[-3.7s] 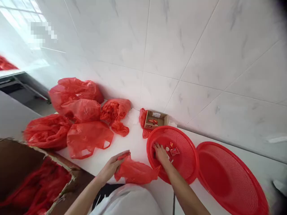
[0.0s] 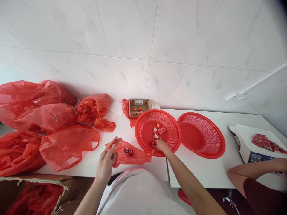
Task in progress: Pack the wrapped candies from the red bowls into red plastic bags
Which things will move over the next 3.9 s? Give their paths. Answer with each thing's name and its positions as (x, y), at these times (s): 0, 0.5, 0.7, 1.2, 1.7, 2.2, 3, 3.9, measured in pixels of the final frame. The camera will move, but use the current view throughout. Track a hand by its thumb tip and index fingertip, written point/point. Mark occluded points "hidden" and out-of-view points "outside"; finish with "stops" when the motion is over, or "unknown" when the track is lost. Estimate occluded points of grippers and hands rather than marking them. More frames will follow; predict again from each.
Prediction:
red plastic bag: (128, 155) (132, 153) (131, 154) (124, 157) (126, 151) (127, 151) (119, 152) (126, 151)
red candy with white circle: (154, 144) (155, 122) (154, 124) (137, 138) (122, 151) (122, 151) hidden hidden
left hand: (115, 145)/(117, 138) (119, 143)/(120, 136) (117, 143)/(118, 137) (121, 146)/(122, 138) (113, 142)/(108, 133) (115, 143)/(110, 134) (110, 143)/(108, 136) (113, 142)/(110, 135)
right hand: (151, 146)/(153, 143) (157, 127)/(151, 126) (156, 129)/(150, 129) unknown

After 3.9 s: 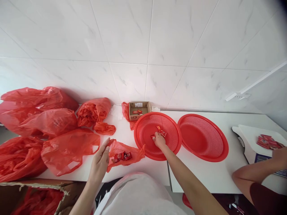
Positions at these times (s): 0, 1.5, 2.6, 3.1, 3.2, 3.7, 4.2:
red plastic bag: (124, 155) (116, 157) (120, 155) (116, 156) (118, 156) stops
red square candy packet: (162, 133) (162, 133) (145, 132) hidden hidden hidden hidden
small orange-red candy: (158, 128) (158, 128) (158, 128) (158, 128) (158, 128) (157, 129) (154, 132)
left hand: (111, 146)/(109, 139) (106, 150)/(106, 141) (109, 147)/(108, 139) (106, 148)/(107, 141) (104, 148)/(105, 142) (105, 146)/(105, 140) (108, 144)/(107, 139)
right hand: (154, 138)/(153, 135) (122, 155)/(120, 157) (149, 132)/(142, 132) (118, 146)/(117, 147) (127, 137)/(124, 137) (157, 133)/(161, 127) (155, 134)/(156, 135)

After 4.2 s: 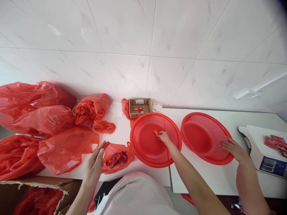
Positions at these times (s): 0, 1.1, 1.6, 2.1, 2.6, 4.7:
red plastic bag: (117, 158) (112, 162) (110, 160) (111, 163) (118, 159) (139, 148)
red mesh bowl: (156, 140) (155, 143) (170, 136) (180, 130) stops
left hand: (105, 149)/(104, 141) (95, 156)/(96, 147) (91, 159)/(90, 155) (89, 165)/(92, 169) (98, 162)/(105, 158) unknown
right hand: (157, 134)/(157, 135) (142, 151)/(140, 145) (166, 157)/(163, 152) (125, 156)/(126, 151) (128, 157)/(125, 162) (146, 157)/(144, 154)

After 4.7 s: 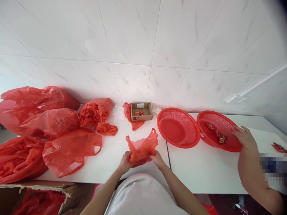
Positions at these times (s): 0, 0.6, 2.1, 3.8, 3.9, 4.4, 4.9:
red plastic bag: (142, 149) (138, 153) (138, 151) (140, 159) (141, 161) (143, 159) (145, 156)
red square candy packet: hidden hidden (131, 155) (129, 159) (133, 161) (139, 156) hidden
right hand: (148, 157)/(147, 154) (146, 136)/(149, 132) (162, 138)/(159, 136) (169, 151)/(173, 159) (171, 157)/(174, 161) (171, 154)/(166, 147) (161, 148)/(164, 150)

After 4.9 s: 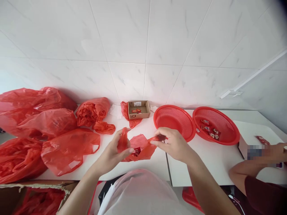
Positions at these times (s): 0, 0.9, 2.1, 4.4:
red plastic bag: (138, 148) (133, 144) (143, 138) hidden
right hand: (153, 141)/(156, 142) (143, 124)/(136, 121) (161, 116)/(160, 123) (137, 156)/(137, 158)

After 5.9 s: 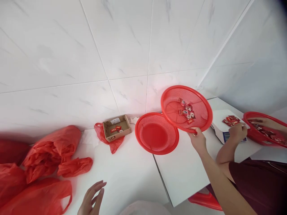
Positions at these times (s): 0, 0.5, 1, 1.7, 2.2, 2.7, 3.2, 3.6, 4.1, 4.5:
red plastic bag: (75, 167) (75, 167) (75, 167) (73, 175) (101, 192) (108, 175) outside (121, 193) (115, 204) (121, 200)
red mesh bowl: (157, 133) (157, 133) (180, 129) stops
red mesh bowl: (187, 109) (106, 158) (148, 143) (146, 148) stops
right hand: (187, 132)/(189, 130) (130, 180)/(131, 176) (153, 166)/(156, 161) (143, 186)/(145, 171) (121, 185)/(121, 176) (139, 156)/(138, 152) (116, 201)/(110, 209) (148, 173)/(142, 177) (142, 195)/(138, 187) (139, 185)/(141, 180)

